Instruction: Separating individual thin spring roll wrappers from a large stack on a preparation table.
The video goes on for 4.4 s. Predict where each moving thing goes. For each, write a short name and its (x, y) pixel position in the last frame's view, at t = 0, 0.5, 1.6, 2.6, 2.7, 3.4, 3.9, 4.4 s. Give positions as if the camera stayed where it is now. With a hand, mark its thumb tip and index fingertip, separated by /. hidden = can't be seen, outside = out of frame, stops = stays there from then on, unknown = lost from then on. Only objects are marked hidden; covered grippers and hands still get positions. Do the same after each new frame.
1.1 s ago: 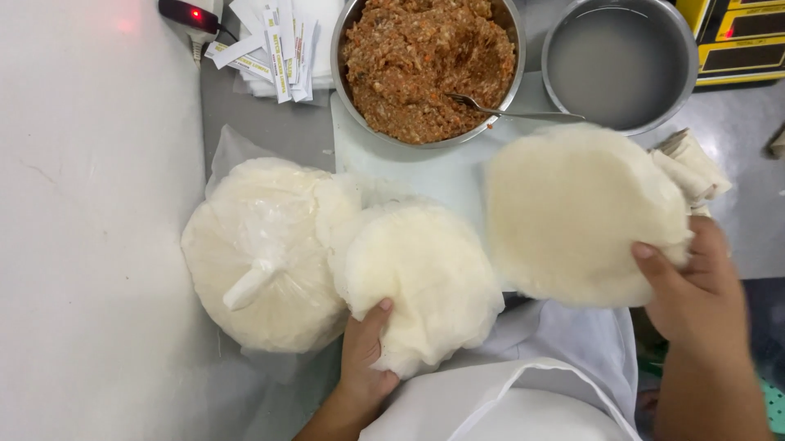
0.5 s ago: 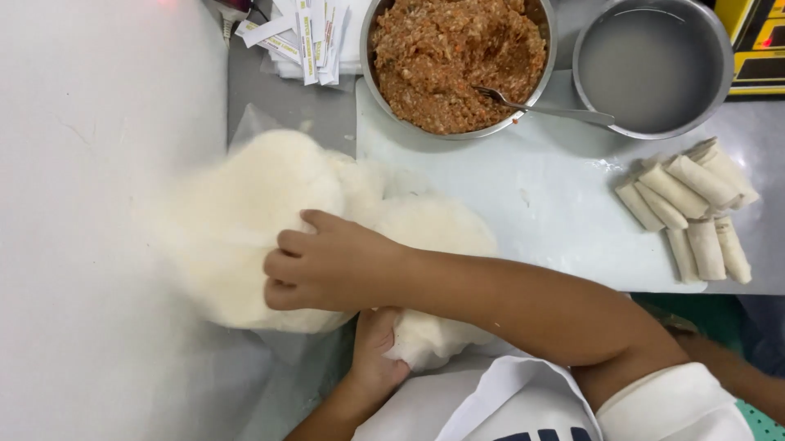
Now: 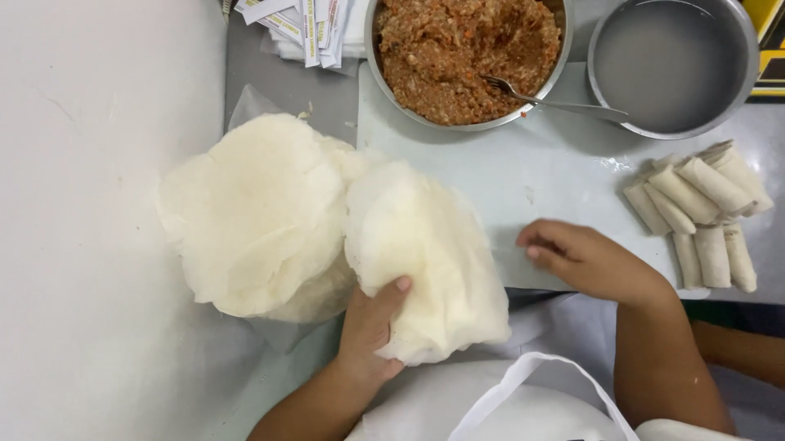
thick stack of spring roll wrappers: (423, 261) (210, 197) (216, 226) (243, 236) stops
single thin spring roll wrapper: hidden hidden hidden (479, 307) (493, 310) (548, 222) (502, 225) (525, 228)
left hand: (399, 359)/(407, 278) (116, 259)/(100, 177) (240, 305)/(252, 288) (450, 354)/(444, 337) (457, 319)/(452, 316) (499, 275)/(499, 285) (497, 270)/(489, 254) (458, 250)/(482, 236)
right hand: (529, 251)/(519, 251) (478, 268)/(449, 255) (533, 197)/(534, 177) (499, 310)/(471, 259) (523, 301)/(519, 287) (631, 200)/(602, 207) (510, 266)/(509, 265) (604, 200)/(582, 202)

